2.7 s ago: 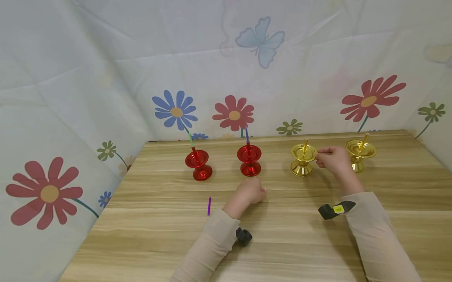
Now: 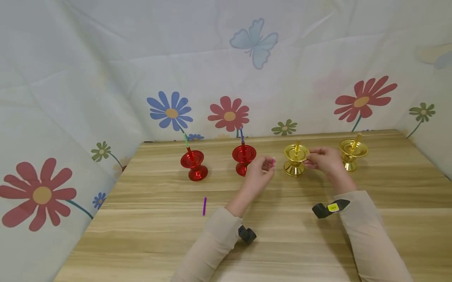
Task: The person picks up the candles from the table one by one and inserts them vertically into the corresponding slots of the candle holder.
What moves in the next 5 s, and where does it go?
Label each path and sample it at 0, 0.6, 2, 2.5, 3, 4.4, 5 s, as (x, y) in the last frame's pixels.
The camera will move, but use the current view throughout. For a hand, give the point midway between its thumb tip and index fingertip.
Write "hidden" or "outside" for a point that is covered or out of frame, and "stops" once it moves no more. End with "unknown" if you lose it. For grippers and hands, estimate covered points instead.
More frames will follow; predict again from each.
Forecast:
pink candle: (273, 164) (282, 156) (293, 133) (297, 129) stops
left hand: (269, 165) (279, 156) (289, 133) (293, 130) stops

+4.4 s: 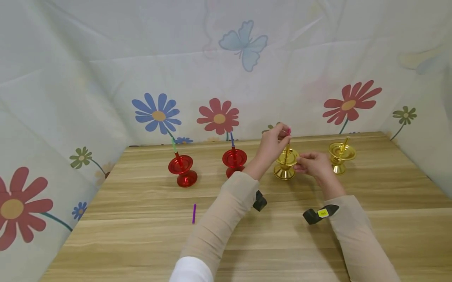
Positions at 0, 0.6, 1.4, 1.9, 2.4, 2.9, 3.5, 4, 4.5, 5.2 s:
left hand: (285, 135) (285, 136) (281, 138) (274, 143) (258, 157) (235, 167) (200, 181) (186, 201) (187, 209) (182, 210)
right hand: (291, 157) (291, 157) (294, 155) (297, 152) (308, 148) (322, 147) (339, 146) (342, 148) (342, 152) (342, 155)

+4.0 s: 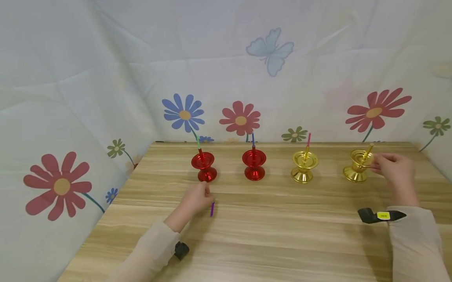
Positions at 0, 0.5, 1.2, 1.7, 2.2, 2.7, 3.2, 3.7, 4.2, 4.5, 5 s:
purple candle: (212, 209) (211, 207) (211, 201) (210, 201) (207, 198) (212, 194) (224, 190) (239, 184) (252, 177) (260, 177) (276, 179)
left hand: (206, 195) (206, 202) (203, 203) (203, 204) (202, 201) (208, 195) (220, 191) (235, 185) (247, 179) (255, 179) (271, 180)

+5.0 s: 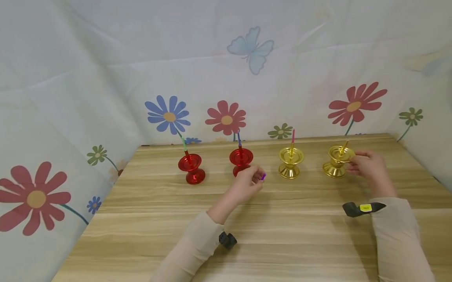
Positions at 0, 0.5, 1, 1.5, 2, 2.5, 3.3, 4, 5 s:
purple candle: (263, 177) (282, 171) (304, 162) (318, 155) (331, 147) (341, 136) (346, 130) (346, 129) (350, 129)
left hand: (258, 179) (278, 173) (298, 164) (313, 156) (326, 149) (335, 138) (341, 130) (340, 127) (344, 130)

